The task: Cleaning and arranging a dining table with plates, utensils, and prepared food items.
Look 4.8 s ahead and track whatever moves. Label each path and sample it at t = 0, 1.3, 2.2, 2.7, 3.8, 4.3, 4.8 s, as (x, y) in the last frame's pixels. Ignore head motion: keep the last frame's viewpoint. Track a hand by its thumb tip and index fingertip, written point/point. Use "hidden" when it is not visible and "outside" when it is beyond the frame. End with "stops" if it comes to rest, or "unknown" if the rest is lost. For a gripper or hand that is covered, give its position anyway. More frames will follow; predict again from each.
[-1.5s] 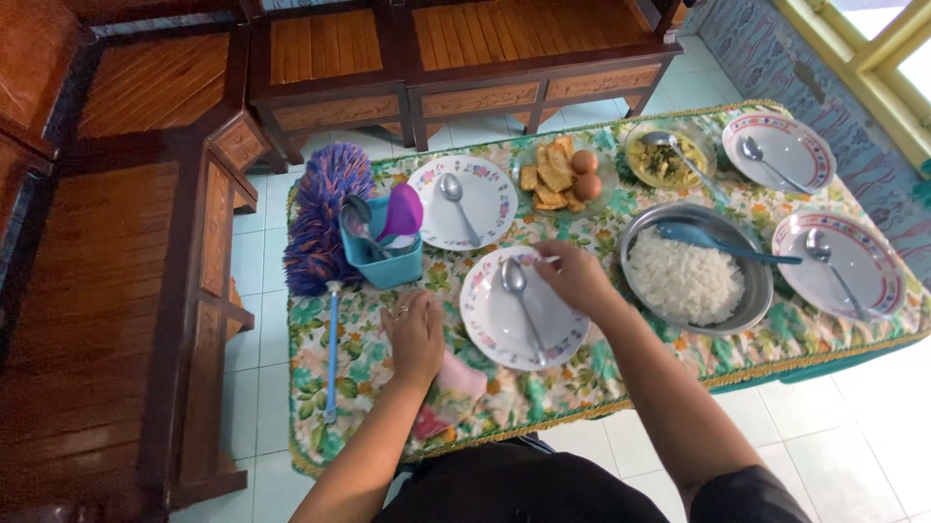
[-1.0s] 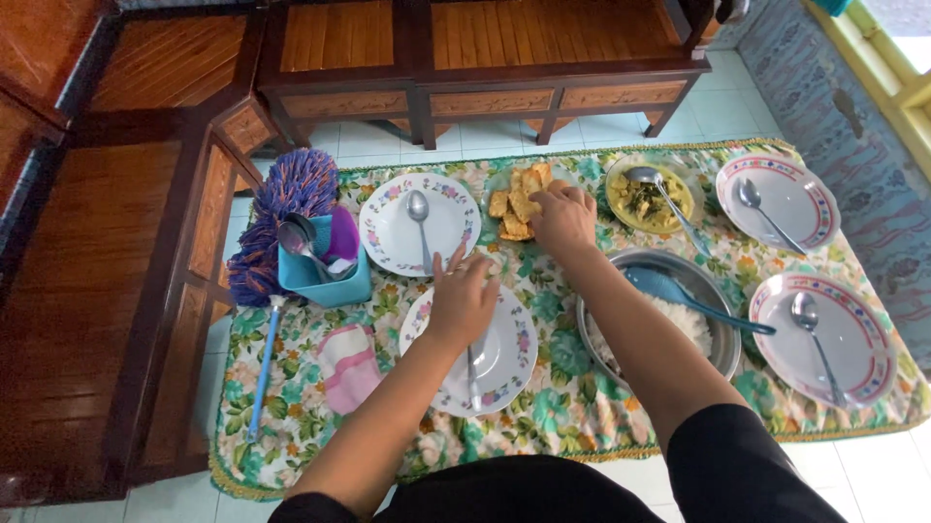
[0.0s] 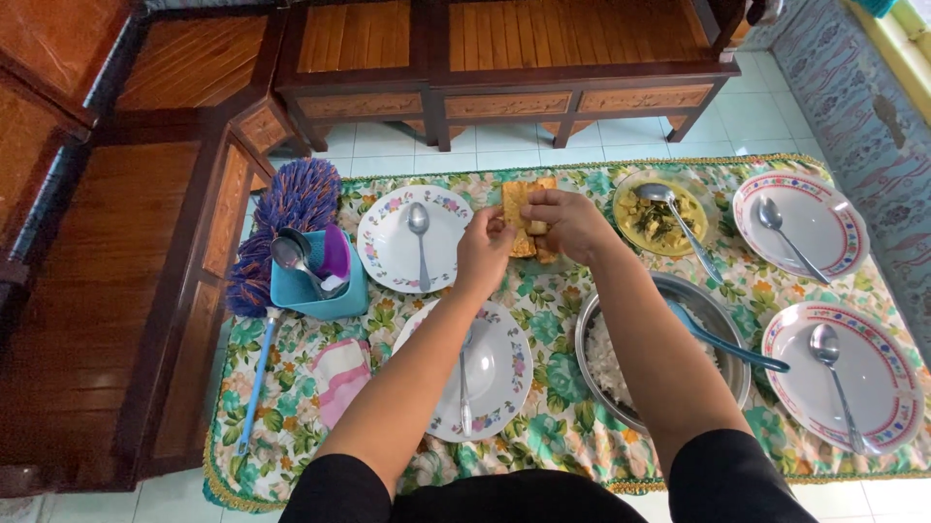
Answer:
fried tempeh slice: (518, 205) (531, 212) (522, 200) (520, 209) (520, 226) (521, 217) (526, 218)
left hand: (512, 227)/(501, 212) (517, 208)/(510, 184) (528, 275)/(523, 247) (517, 285)/(519, 258) (510, 247)/(493, 216) (511, 224)/(510, 219) (508, 233)/(498, 219)
right hand: (527, 208)/(524, 205) (557, 223)/(549, 211) (536, 203)/(534, 197) (543, 211)/(538, 206) (539, 227)/(537, 222) stops

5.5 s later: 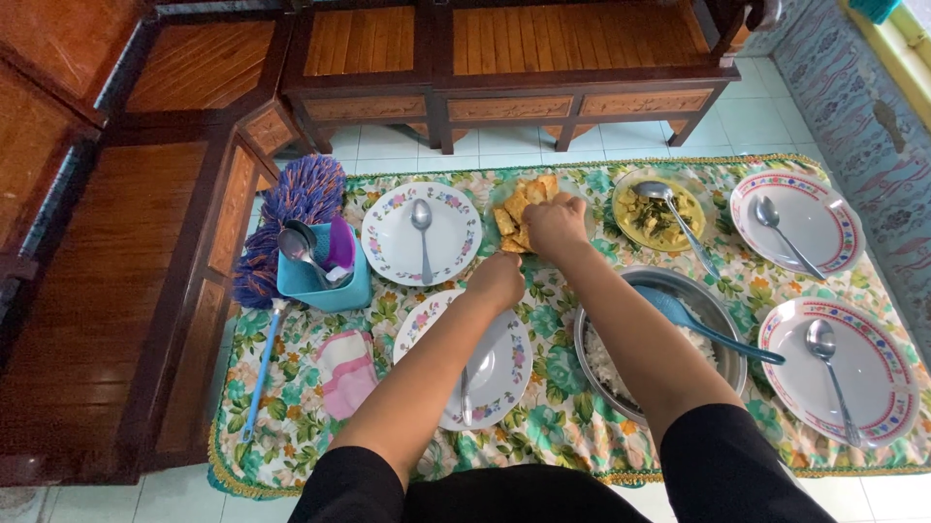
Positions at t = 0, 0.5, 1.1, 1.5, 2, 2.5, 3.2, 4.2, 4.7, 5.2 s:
pink and white cloth: (346, 372) (346, 372) (346, 372) (346, 372) (356, 412) (342, 390) (344, 378) (365, 358) (377, 349) (377, 442)
left hand: (518, 275)/(517, 263) (515, 276)/(516, 265) (514, 274)/(516, 260) (449, 285)/(449, 263) (335, 333)/(340, 317) (333, 354)/(341, 325) (330, 359)/(342, 331) (325, 352)/(345, 324) (322, 351)/(341, 323) (313, 346)/(329, 319)
right hand: (539, 231)/(531, 225) (533, 215)/(526, 209) (541, 222)/(535, 223) (492, 250)/(491, 242) (341, 413)/(340, 377) (349, 380)/(343, 340) (344, 373)/(342, 338) (358, 389)/(356, 349) (365, 361)/(377, 335) (339, 410)/(342, 400)

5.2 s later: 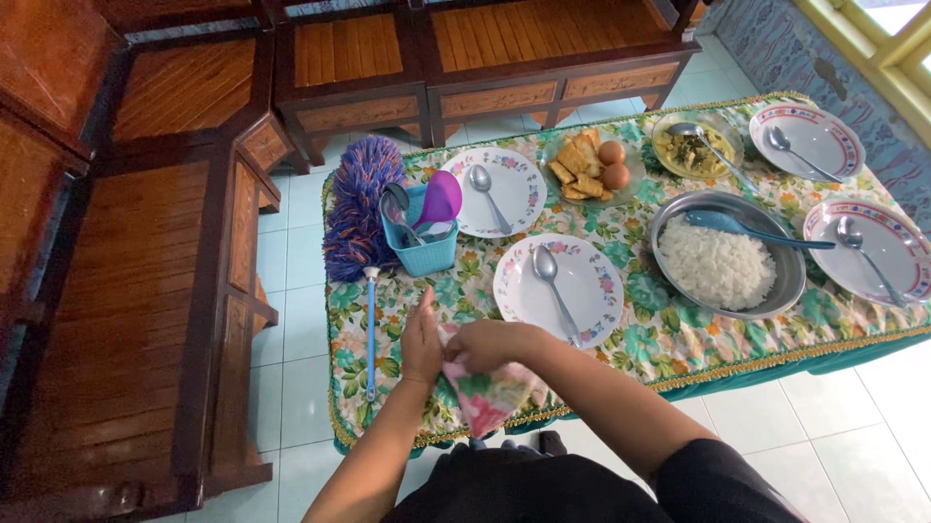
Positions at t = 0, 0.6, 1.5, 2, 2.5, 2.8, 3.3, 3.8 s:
pink and white cloth: (489, 389) (466, 341) (652, 299) (635, 286) (669, 325) stops
left hand: (427, 306)/(429, 286) (420, 297)/(423, 280) (521, 303)/(515, 289) (521, 297)/(507, 276) (662, 265)/(653, 226) (679, 251)/(663, 218) (662, 254)/(649, 221) (672, 242)/(653, 212)
right hand: (458, 360)/(453, 356) (454, 338)/(443, 328) (666, 312)/(650, 284) (645, 294)/(637, 268) (785, 280)/(785, 257) (816, 275)/(821, 262) (803, 266)/(792, 256) (825, 270)/(813, 272)

